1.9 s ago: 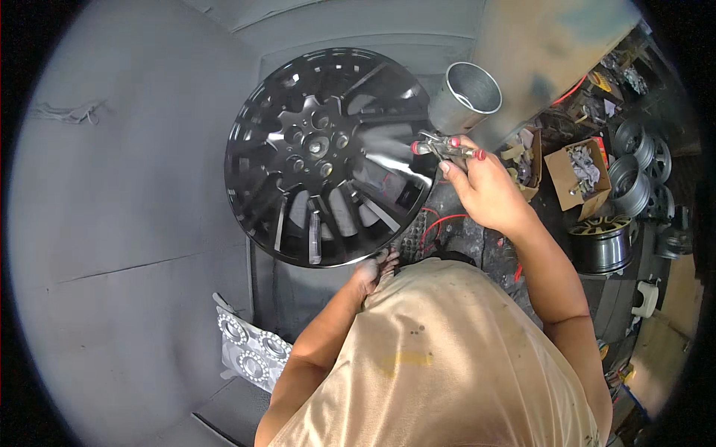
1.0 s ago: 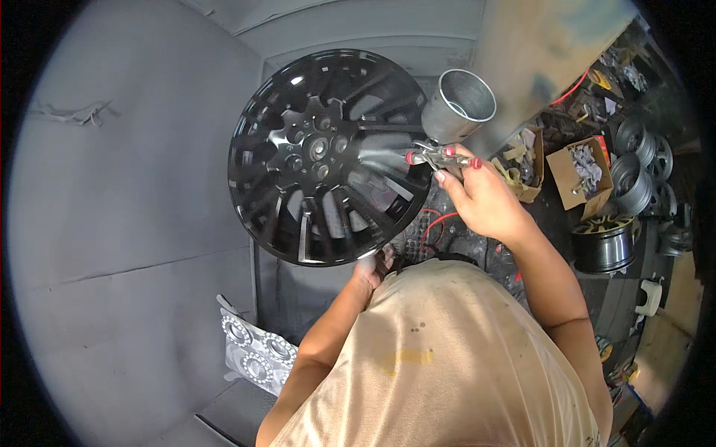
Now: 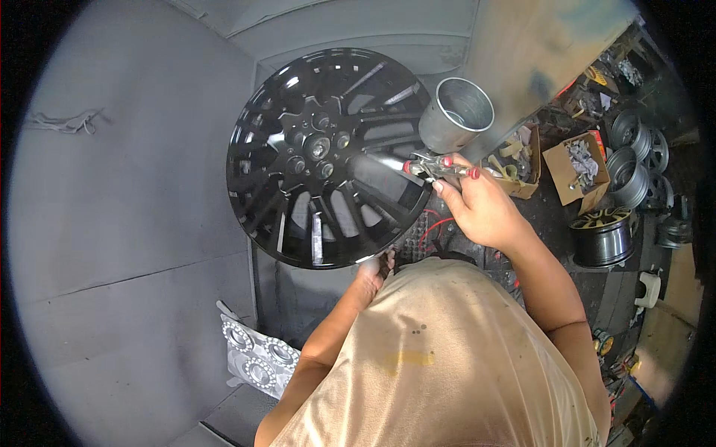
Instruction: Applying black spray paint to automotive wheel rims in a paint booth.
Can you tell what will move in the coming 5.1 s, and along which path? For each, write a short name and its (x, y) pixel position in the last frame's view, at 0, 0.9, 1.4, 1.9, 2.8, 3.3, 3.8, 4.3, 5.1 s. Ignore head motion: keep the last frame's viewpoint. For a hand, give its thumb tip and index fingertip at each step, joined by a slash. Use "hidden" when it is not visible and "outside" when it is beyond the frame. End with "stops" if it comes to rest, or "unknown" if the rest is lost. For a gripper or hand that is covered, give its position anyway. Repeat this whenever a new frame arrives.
black alloy wheel rim: (326, 154) (338, 154) (347, 149) (331, 156) (332, 154) (339, 153) stops
spray gun with metal cup: (445, 150) (386, 137) (347, 92) (356, 146) (368, 113) (342, 143) (330, 122) (344, 100) (327, 118)
left hand: (383, 242)/(387, 246) (387, 240)/(391, 238) (273, 222)/(279, 218) (279, 209)/(288, 195) (293, 216)/(296, 200) (281, 214)/(291, 202) (281, 207)/(288, 198) (338, 242)/(344, 237) (301, 228)/(307, 217)
right hand: (444, 184)/(441, 172) (392, 177)/(393, 165) (357, 126)/(346, 112) (366, 186)/(362, 171) (377, 153)/(376, 138) (347, 183)/(346, 166) (338, 162)/(332, 143) (352, 141)/(349, 120) (339, 162)/(335, 144)

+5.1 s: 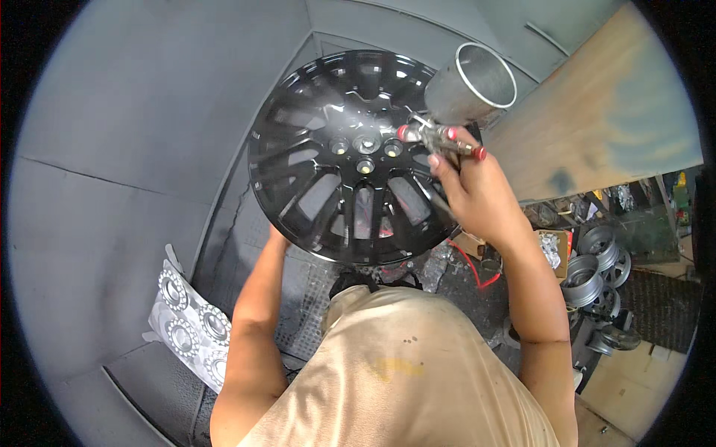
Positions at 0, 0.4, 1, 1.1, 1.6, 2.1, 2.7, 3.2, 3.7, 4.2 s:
black alloy wheel rim: (365, 152) (359, 152) (357, 151) stops
spray gun with metal cup: (447, 122) (521, 137) (523, 183) (522, 185) (513, 198) (498, 218) (530, 214) (501, 266) (529, 253) (546, 236)
left hand: (291, 207)/(299, 199) (371, 271)/(373, 273) (358, 258)/(362, 260) (357, 258)/(361, 259) (356, 261)/(359, 261) (357, 259)/(360, 262) (358, 257)/(363, 260) (317, 246)/(321, 246) (346, 258)/(346, 255) (346, 260)/(350, 258)
right hand: (437, 162)/(440, 146) (512, 164)/(512, 153) (511, 208)/(515, 206) (510, 211)/(514, 210) (500, 224)/(501, 216) (485, 249)/(483, 235) (515, 242)/(518, 228) (492, 298)/(486, 284) (514, 282)/(513, 272) (532, 261)/(530, 251)

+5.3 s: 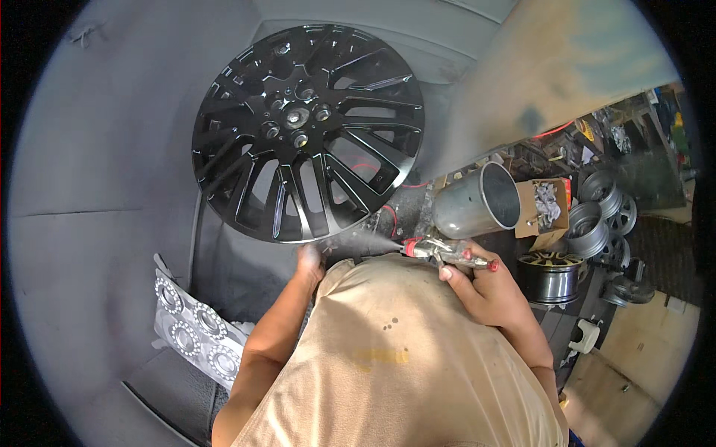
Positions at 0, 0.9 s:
spray gun with metal cup: (455, 234) (432, 213)
left hand: (319, 235)/(322, 234) (338, 233)/(340, 231)
right hand: (446, 269)/(445, 256) (422, 253)/(417, 231)

